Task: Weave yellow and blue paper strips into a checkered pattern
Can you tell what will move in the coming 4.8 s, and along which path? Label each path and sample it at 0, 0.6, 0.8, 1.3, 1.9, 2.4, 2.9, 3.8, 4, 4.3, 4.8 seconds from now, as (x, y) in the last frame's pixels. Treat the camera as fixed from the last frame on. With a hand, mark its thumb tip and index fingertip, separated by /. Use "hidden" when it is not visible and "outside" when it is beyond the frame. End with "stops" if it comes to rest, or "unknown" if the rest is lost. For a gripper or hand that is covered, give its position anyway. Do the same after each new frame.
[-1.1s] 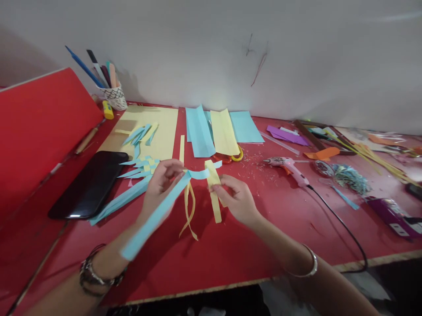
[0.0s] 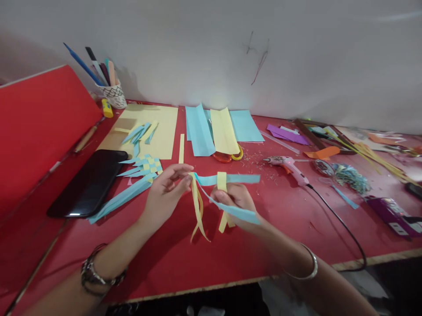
blue and yellow paper strip weave: (196, 180) (198, 181) (197, 181) (200, 185) (201, 187) (202, 188) (204, 189) (203, 187) (203, 186) (204, 188) (206, 190)
yellow paper strip: (223, 191) (223, 195) (224, 195) (213, 198) (210, 192) (209, 194) (209, 196) (209, 190) (209, 191) (215, 210) (217, 213)
left hand: (193, 175)/(193, 172) (194, 177)/(194, 178) (194, 177)/(192, 179) (198, 182)/(197, 184) (201, 184)/(199, 185) (201, 186)/(200, 185) (203, 188)/(205, 184) (201, 183)/(200, 184) (201, 183)/(201, 180) (203, 184)/(203, 182) (204, 189)/(209, 185)
right hand: (216, 189)/(212, 205) (217, 185)/(215, 200) (217, 187)/(212, 205) (207, 197)/(209, 213) (209, 196)/(214, 212) (208, 199)/(217, 214) (207, 201)/(218, 214) (207, 192)/(212, 208) (208, 191)/(210, 209) (207, 193)/(209, 205) (208, 187)/(207, 194)

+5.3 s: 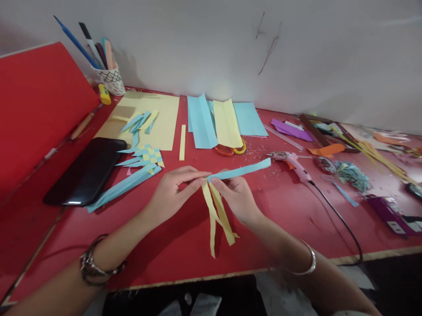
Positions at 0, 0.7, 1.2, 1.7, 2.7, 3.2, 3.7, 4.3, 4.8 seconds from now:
blue and yellow paper strip weave: (208, 183) (208, 184) (206, 183) (205, 183) (209, 189) (204, 190) (198, 188) stops
yellow paper strip: (220, 207) (225, 208) (224, 208) (224, 210) (228, 209) (224, 216) hidden hidden hidden
left hand: (206, 180)/(212, 178) (209, 184)/(209, 183) (207, 180)/(208, 180) (206, 181)/(205, 181) (207, 185)/(201, 195) (201, 185)/(197, 194) (194, 179)/(190, 188) (194, 178)/(192, 186) (191, 180)/(192, 187)
right hand: (211, 179)/(210, 186) (210, 180)/(203, 185) (210, 181)/(211, 191) (209, 183)/(208, 191) (214, 177)/(216, 186) (253, 140)/(248, 150) (177, 156)/(179, 142) (186, 151)/(183, 139) (187, 154)/(178, 143)

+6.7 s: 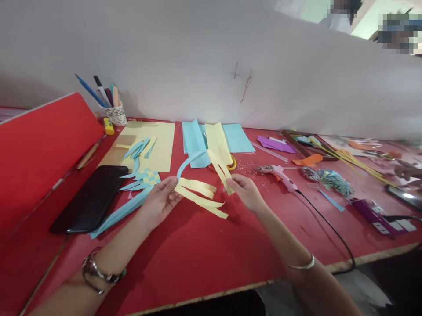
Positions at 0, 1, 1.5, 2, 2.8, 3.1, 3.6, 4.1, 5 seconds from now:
blue and yellow paper strip weave: (185, 186) (186, 187) (185, 187) (191, 196) (193, 199) (193, 199) (190, 197) (192, 199) (193, 200)
yellow paper strip: (198, 186) (204, 191) (203, 191) (212, 203) (214, 209) stops
yellow paper strip: (220, 170) (225, 174) (224, 175) (229, 173) (234, 170) (234, 169) (231, 170) (237, 163) (224, 177)
left hand: (183, 178)/(175, 185) (184, 179)/(180, 186) (185, 180)/(178, 188) (194, 191)/(183, 197) (192, 192)/(186, 199) (192, 193)/(186, 200) (190, 191)/(183, 197) (191, 191)/(184, 198) (190, 194)/(184, 200)
right hand: (227, 180)/(226, 189) (239, 181)/(240, 196) (233, 181)/(236, 196) (236, 176)/(235, 190) (239, 172)/(237, 183) (238, 173)/(237, 185) (236, 174)/(237, 186) (243, 171)/(245, 186) (228, 178)/(232, 192)

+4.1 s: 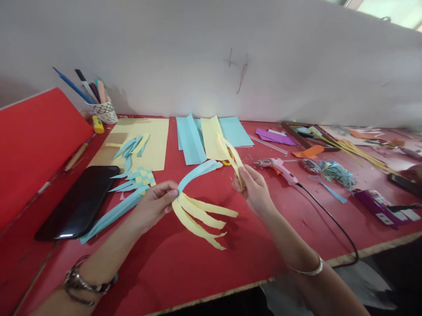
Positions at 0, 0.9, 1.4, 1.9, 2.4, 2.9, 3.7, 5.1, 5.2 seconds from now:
blue and yellow paper strip weave: (185, 198) (187, 200) (190, 210) (196, 215) (198, 210) (198, 214) (196, 218) (188, 213) (188, 213)
yellow paper strip: (210, 208) (211, 206) (216, 224) (215, 231) (216, 235) (214, 237) (217, 240) (207, 235) (207, 235)
yellow paper strip: (232, 158) (219, 173) (216, 175) (222, 170) (234, 162) (220, 170) (210, 175) (244, 153) (229, 165)
left hand: (183, 190)/(177, 198) (183, 193)/(177, 199) (189, 205)/(182, 208) (193, 208)/(188, 216) (192, 202)/(188, 211) (196, 204)/(189, 215) (197, 201)/(198, 193) (192, 194)/(192, 204) (193, 195)/(192, 205)
right hand: (240, 166)/(243, 182) (224, 174)/(229, 189) (221, 176)/(223, 190) (225, 175)/(223, 183) (235, 169)/(233, 175) (222, 176)/(221, 180) (216, 185)/(209, 194) (254, 162)/(246, 173) (245, 172)/(240, 185)

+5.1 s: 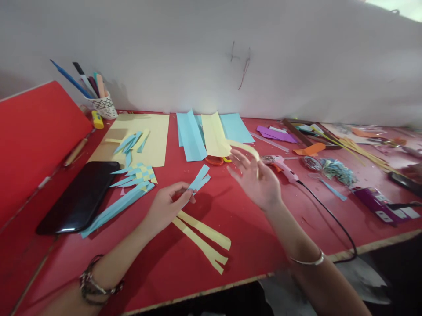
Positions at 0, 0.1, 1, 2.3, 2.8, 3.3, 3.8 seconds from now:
yellow paper strip: (245, 149) (230, 162) (202, 185) (201, 184) (199, 180) (200, 189) (218, 213)
left hand: (193, 190)/(193, 200) (193, 191)/(193, 201) (192, 188)/(195, 193) (193, 189)/(196, 193) (193, 189)/(193, 196) (193, 189)/(195, 187) (196, 193)/(198, 195)
right hand: (256, 158)/(247, 170) (247, 168)/(242, 181) (224, 190)/(235, 206) (203, 187)/(206, 199) (208, 182)/(214, 194) (206, 192)/(207, 202) (198, 183)/(203, 192)

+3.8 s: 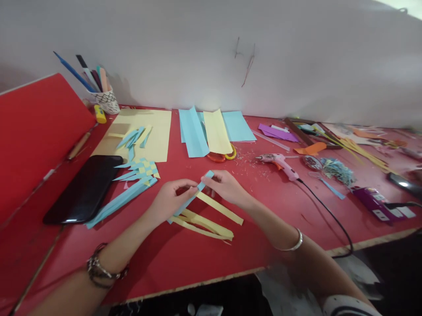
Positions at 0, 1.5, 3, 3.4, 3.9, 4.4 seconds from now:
blue and yellow paper strip weave: (189, 207) (199, 208) (199, 190) (198, 190) (198, 184) (199, 184)
yellow paper strip: (210, 224) (212, 224) (210, 204) (210, 206) (208, 203) (210, 201)
yellow paper strip: (220, 208) (222, 222) (222, 209) (221, 212) (220, 204) (220, 205)
left hand: (199, 188)/(200, 190) (200, 200)/(201, 201) (194, 182)/(194, 182) (193, 181)/(193, 174) (195, 185)/(196, 182) (197, 187)/(197, 186)
right hand: (201, 179)/(205, 188) (206, 202)/(207, 202) (224, 181)/(224, 186) (222, 181)/(224, 188) (226, 175)/(228, 182) (228, 176)/(232, 184)

